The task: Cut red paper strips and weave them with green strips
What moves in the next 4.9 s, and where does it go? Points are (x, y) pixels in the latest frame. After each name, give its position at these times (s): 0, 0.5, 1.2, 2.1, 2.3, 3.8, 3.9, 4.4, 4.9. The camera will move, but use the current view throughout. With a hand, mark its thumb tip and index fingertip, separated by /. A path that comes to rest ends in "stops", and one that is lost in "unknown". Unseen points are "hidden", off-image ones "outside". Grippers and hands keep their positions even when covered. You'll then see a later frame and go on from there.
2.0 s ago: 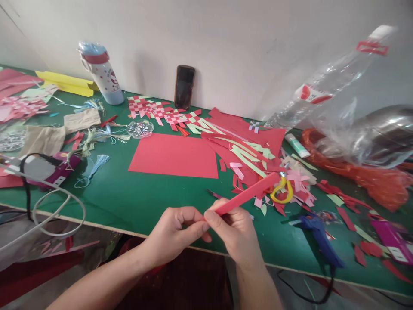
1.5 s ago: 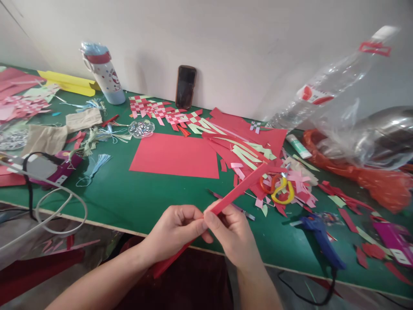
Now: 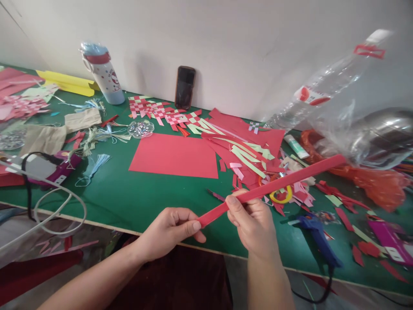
folded red paper strip: (268, 189) (268, 190) (207, 214) (218, 223) (185, 250) (184, 259) (184, 258) (193, 248) (191, 252)
left hand: (205, 221)/(201, 237) (203, 221)/(196, 236) (160, 202)/(153, 213) (211, 221)/(208, 233) (225, 229)/(215, 247) (223, 229)/(216, 245) (223, 228)/(215, 245) (226, 229)/(216, 245) (225, 218)/(220, 235)
right hand: (229, 194)/(229, 206) (232, 194)/(233, 206) (263, 221)/(263, 229) (240, 212)/(239, 226) (240, 210)/(241, 229) (269, 202)/(263, 211) (263, 204)/(250, 207) (237, 206)/(236, 218) (225, 210)/(225, 221)

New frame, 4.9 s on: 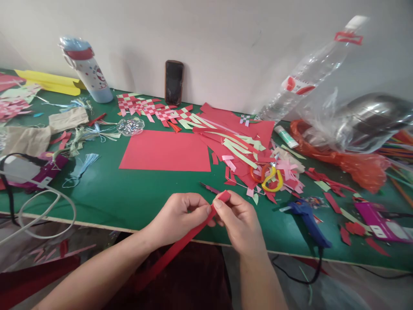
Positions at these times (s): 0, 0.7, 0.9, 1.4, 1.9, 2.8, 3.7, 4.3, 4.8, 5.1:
folded red paper strip: (183, 243) (193, 237) (192, 237) (188, 239) (203, 220) (199, 225) (190, 232) (211, 209) stops
left hand: (216, 207)/(212, 224) (213, 220)/(204, 230) (211, 221)/(202, 230) (208, 219)/(199, 227) (205, 221)/(199, 237) (200, 223)/(196, 235) (202, 222)/(193, 235) (198, 226)/(190, 238) (198, 227)/(190, 235) (206, 222)/(201, 237)
right hand: (215, 199)/(216, 210) (233, 188)/(234, 196) (233, 189)/(234, 197) (217, 200)/(214, 207) (216, 198)/(220, 215) (196, 212)/(203, 221) (236, 195)/(225, 196) (218, 193)/(223, 205) (219, 195)/(221, 205) (218, 198)/(218, 205)

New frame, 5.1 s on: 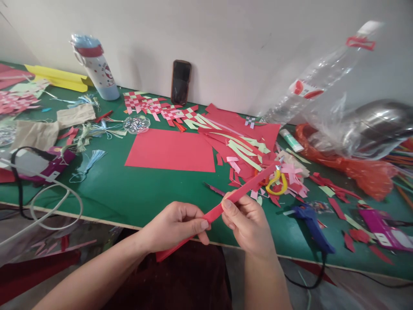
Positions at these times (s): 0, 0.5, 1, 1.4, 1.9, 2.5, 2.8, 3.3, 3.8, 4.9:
folded red paper strip: (218, 210) (219, 206) (226, 200) (229, 198) (230, 200) (227, 207) (195, 200) (172, 190) stops
purple craft knife: (220, 193) (220, 193) (220, 193) (220, 193) (220, 193) (220, 193) (220, 193) (220, 193) (232, 196) (232, 226)
left hand: (212, 222)/(207, 237) (205, 217)/(205, 234) (203, 216)/(202, 236) (201, 221)/(196, 239) (201, 218)/(198, 235) (166, 207)/(162, 219) (149, 170)/(152, 174) (193, 230)/(198, 213) (192, 228)/(195, 206) (191, 225)/(195, 206)
right hand: (224, 199)/(223, 206) (210, 204)/(213, 213) (211, 201)/(213, 210) (218, 198)/(220, 206) (199, 210)/(204, 218) (267, 200)/(267, 203) (241, 224)/(243, 231) (215, 212)/(215, 216) (234, 202)/(234, 199) (239, 239)/(230, 228)

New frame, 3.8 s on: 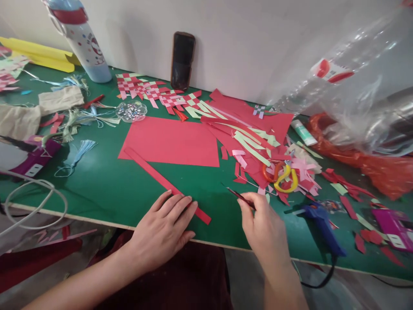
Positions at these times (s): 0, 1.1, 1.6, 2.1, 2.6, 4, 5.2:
purple craft knife: (243, 199) (243, 236) (242, 232) (242, 233) (241, 233) (236, 234) (230, 226)
left hand: (194, 229)/(197, 205) (192, 226)/(197, 204) (193, 226)/(197, 204) (193, 226)/(197, 204) (192, 226)/(197, 204) (192, 226)/(197, 204) (192, 227)/(200, 213)
right hand: (241, 202)/(240, 198) (245, 242)/(235, 230) (241, 235)/(232, 227) (243, 236)/(232, 228) (242, 237)/(231, 229) (238, 237)/(227, 230) (232, 231)/(225, 222)

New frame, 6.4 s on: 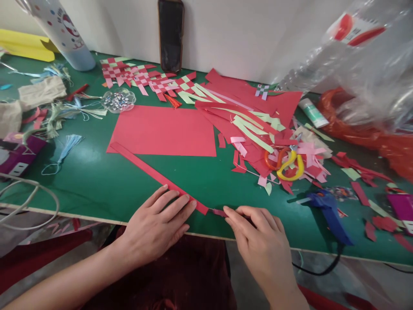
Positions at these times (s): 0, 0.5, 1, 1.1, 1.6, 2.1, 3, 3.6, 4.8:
folded red paper strip: (160, 178) (160, 178) (161, 178) (161, 178) (164, 180) (165, 180) (168, 185) (167, 184) (172, 186)
purple craft knife: (223, 214) (221, 214) (221, 214) (219, 213) (218, 214) (216, 212) (213, 218) (208, 215) (206, 215)
left hand: (187, 221)/(196, 203) (186, 222)/(196, 205) (185, 222)/(196, 205) (185, 221)/(196, 205) (186, 223)/(196, 204) (187, 223)/(194, 204) (184, 225)/(183, 197) (183, 223)/(184, 197) (182, 222)/(180, 194)
right hand: (231, 217)/(223, 210) (230, 216)/(222, 209) (228, 215)/(220, 209) (227, 214)/(220, 208) (224, 214)/(216, 209) (223, 212)/(214, 206) (222, 219)/(213, 212) (216, 217)/(208, 210) (213, 218)/(206, 210)

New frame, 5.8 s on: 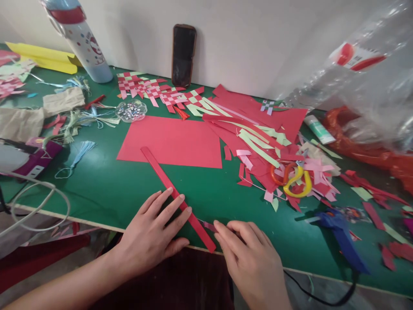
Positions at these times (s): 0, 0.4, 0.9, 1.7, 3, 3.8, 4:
folded red paper strip: (177, 196) (177, 196) (178, 197) (180, 199) (187, 207) stops
purple craft knife: (213, 227) (210, 223) (208, 221) (209, 221) (210, 226) (210, 222) (206, 222)
right hand: (221, 232)/(213, 222) (217, 228)/(210, 219) (215, 224)/(209, 216) (218, 223)/(210, 216) (217, 229)/(209, 221) (217, 225)/(209, 217) (214, 224)/(207, 216)

